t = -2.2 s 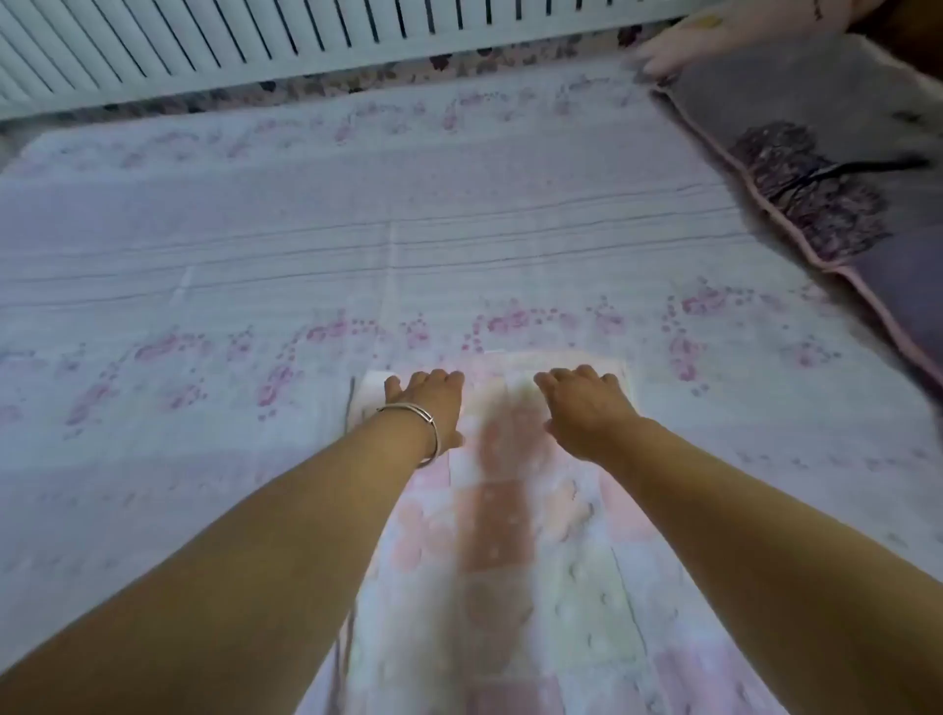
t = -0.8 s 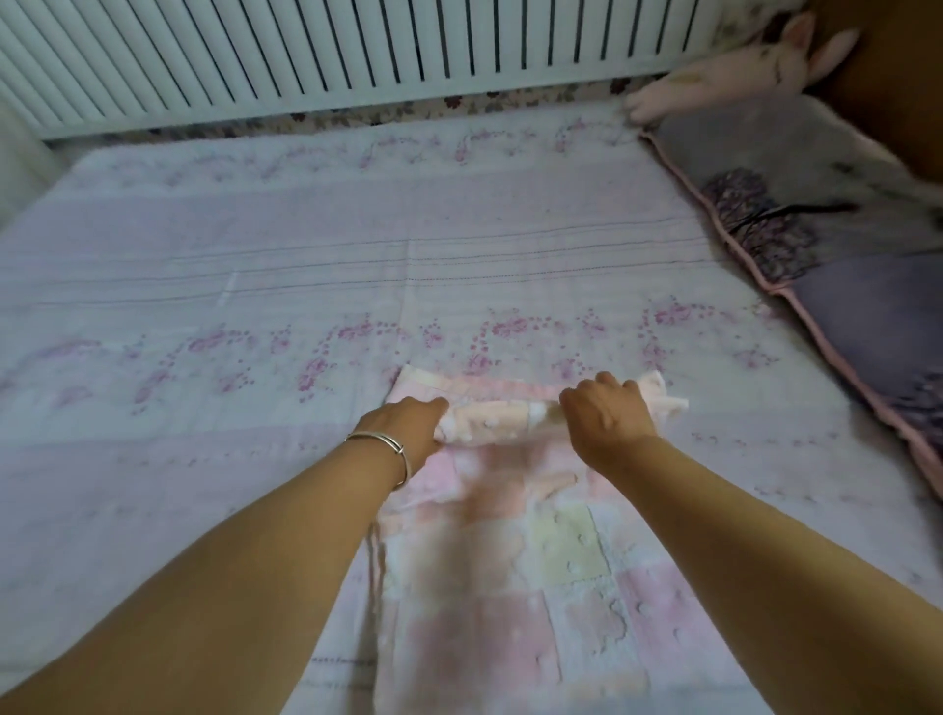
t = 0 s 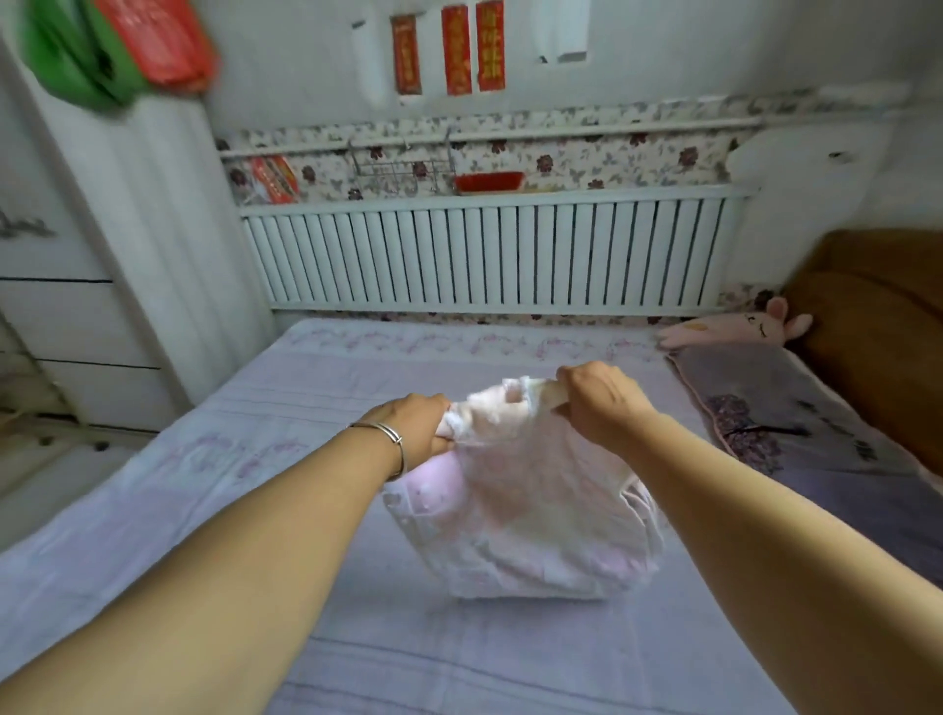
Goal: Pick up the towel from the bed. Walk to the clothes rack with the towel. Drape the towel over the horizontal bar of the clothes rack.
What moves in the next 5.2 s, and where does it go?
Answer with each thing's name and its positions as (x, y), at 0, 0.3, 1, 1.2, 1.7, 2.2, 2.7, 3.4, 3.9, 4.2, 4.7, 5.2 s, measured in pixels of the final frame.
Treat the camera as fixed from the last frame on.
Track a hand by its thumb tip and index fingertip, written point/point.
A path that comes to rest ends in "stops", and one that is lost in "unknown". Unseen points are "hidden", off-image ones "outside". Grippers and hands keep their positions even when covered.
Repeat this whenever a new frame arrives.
pink and white patchwork towel: (523, 501) (398, 553) hidden hidden hidden outside outside outside outside outside outside outside
left hand: (452, 437)/(440, 413) (276, 387)/(255, 356) unknown
right hand: (556, 398)/(565, 387) (423, 329)/(433, 314) outside unknown

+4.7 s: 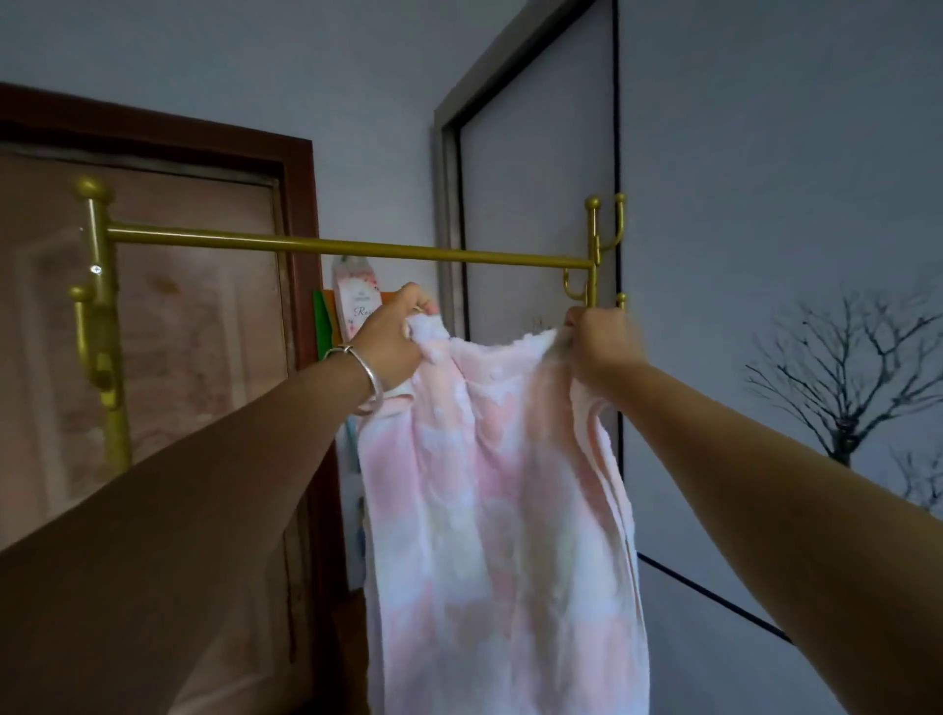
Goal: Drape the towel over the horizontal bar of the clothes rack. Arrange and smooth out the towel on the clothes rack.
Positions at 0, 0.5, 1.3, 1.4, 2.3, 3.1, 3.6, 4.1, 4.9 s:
pink and white patchwork towel: (501, 538) (472, 462) (503, 420) (493, 417) (439, 340) (421, 337) (424, 363) (437, 378) (429, 357)
left hand: (425, 339)/(439, 320) (463, 321)/(467, 292) (478, 339)/(471, 329) (462, 324)/(449, 317) (335, 212)/(335, 184) (376, 212)/(349, 228) (404, 275)/(395, 234) (403, 368)/(423, 353) (332, 252)/(322, 255)
right hand: (587, 337)/(570, 334) (480, 366)/(461, 320) (498, 297)/(503, 294) (500, 290)/(507, 282) (525, 202)/(500, 215) (453, 222)/(463, 240) (436, 237)/(432, 248) (428, 267)/(422, 242) (490, 234)/(480, 239)

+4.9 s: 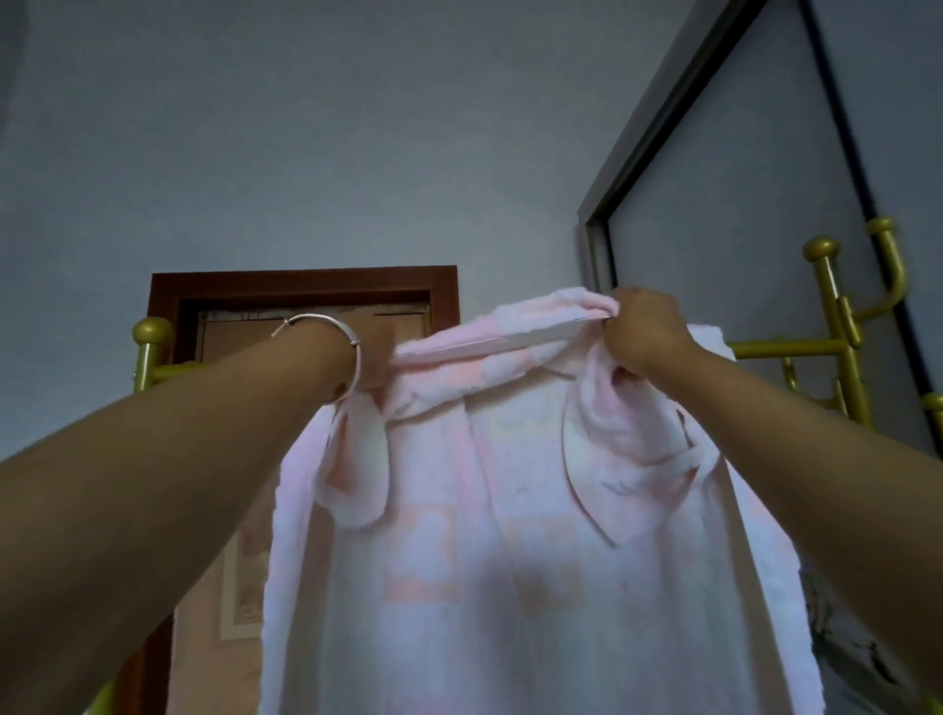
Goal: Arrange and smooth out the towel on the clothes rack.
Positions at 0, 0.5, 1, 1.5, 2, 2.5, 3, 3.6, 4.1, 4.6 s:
pink and white patchwork towel: (523, 531) (542, 490) (548, 474) (530, 475) (537, 480) (567, 470) (596, 475) (622, 474) (621, 469) (620, 480)
left hand: (372, 373)/(367, 377) (523, 354)/(548, 290) (492, 244)/(469, 234) (491, 329)/(475, 302) (576, 347)/(571, 347) (618, 348)/(626, 333) (658, 341)/(660, 339) (671, 356)/(680, 347) (686, 347)/(697, 334) (685, 363)/(689, 338)
right hand: (619, 318)/(604, 328) (535, 299)/(516, 300) (564, 368)/(567, 353) (562, 327)/(565, 324) (640, 336)/(625, 340) (678, 321)/(668, 322) (745, 337)/(741, 329) (791, 332)/(798, 337) (753, 321)/(754, 327) (807, 324)/(811, 327)

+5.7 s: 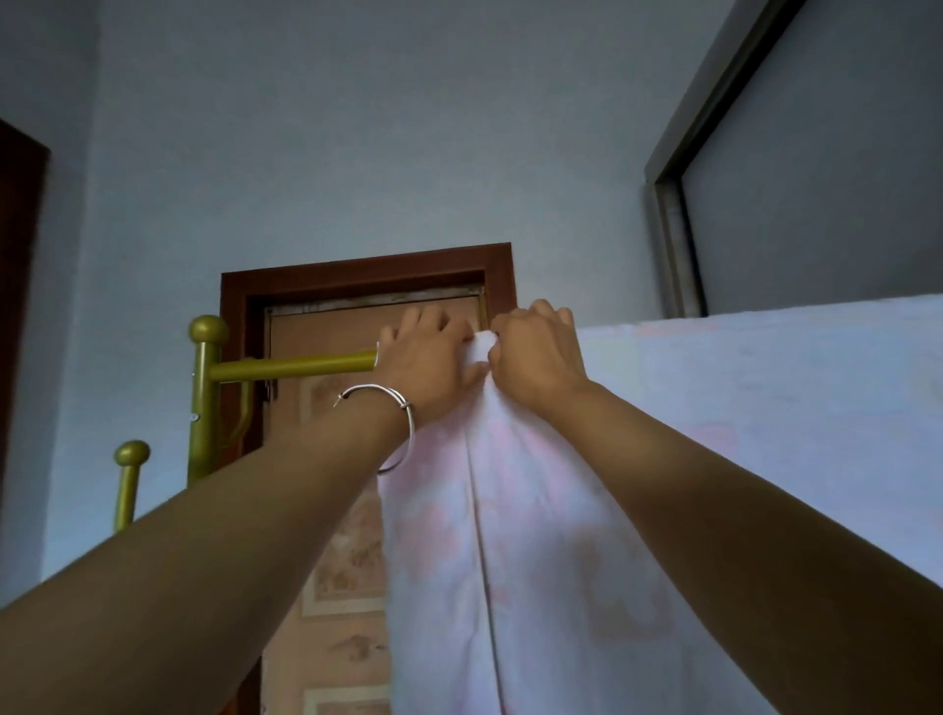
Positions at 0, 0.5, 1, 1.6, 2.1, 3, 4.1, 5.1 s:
pink and white patchwork towel: (619, 538) (606, 540) (524, 535) (511, 545) (514, 542) (575, 664) (683, 623) (623, 507)
left hand: (481, 356)/(468, 329) (391, 313)/(404, 301) (254, 337)/(248, 329) (273, 313)/(287, 311) (244, 310)/(251, 306) (301, 349)/(315, 326) (775, 428)/(784, 395) (938, 442)/(901, 428)
right hand: (500, 338)/(496, 343) (503, 329)/(504, 341) (505, 334)/(511, 358) (493, 344)/(503, 348) (503, 347)/(506, 349) (509, 387)/(490, 320) (870, 391)/(839, 371) (932, 450)/(939, 448)

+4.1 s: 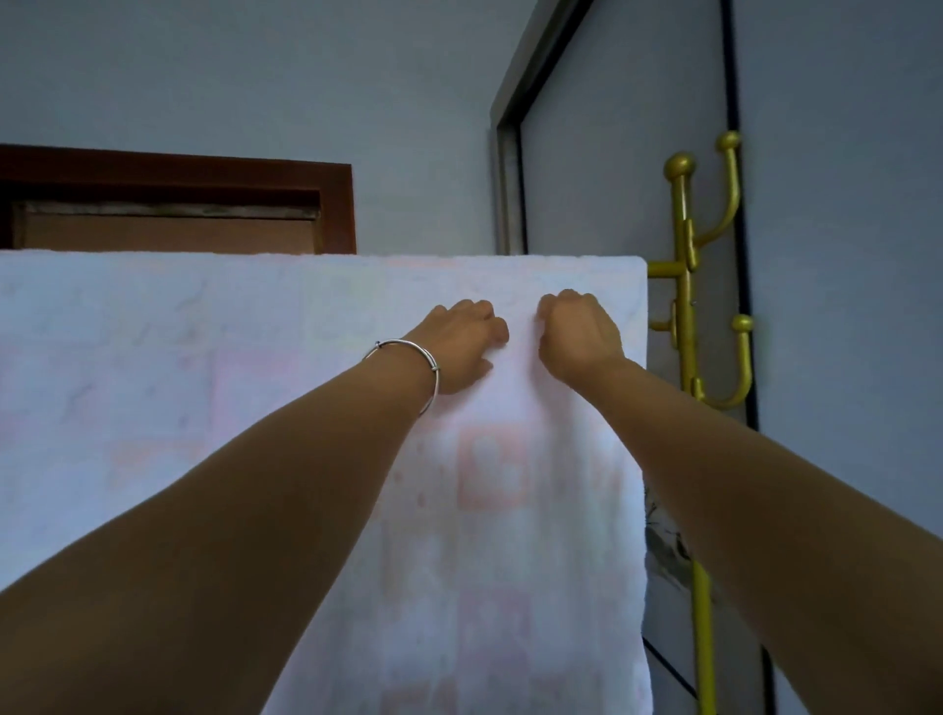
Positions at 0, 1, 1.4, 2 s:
pink and white patchwork towel: (398, 516) (365, 425) (365, 429) (321, 448)
left hand: (489, 355)/(505, 328) (598, 368)/(582, 358) (626, 337)/(612, 306) (555, 412)/(560, 380)
right hand: (558, 327)/(547, 311) (608, 376)/(619, 375) (621, 432)/(627, 438) (642, 431)/(638, 432)

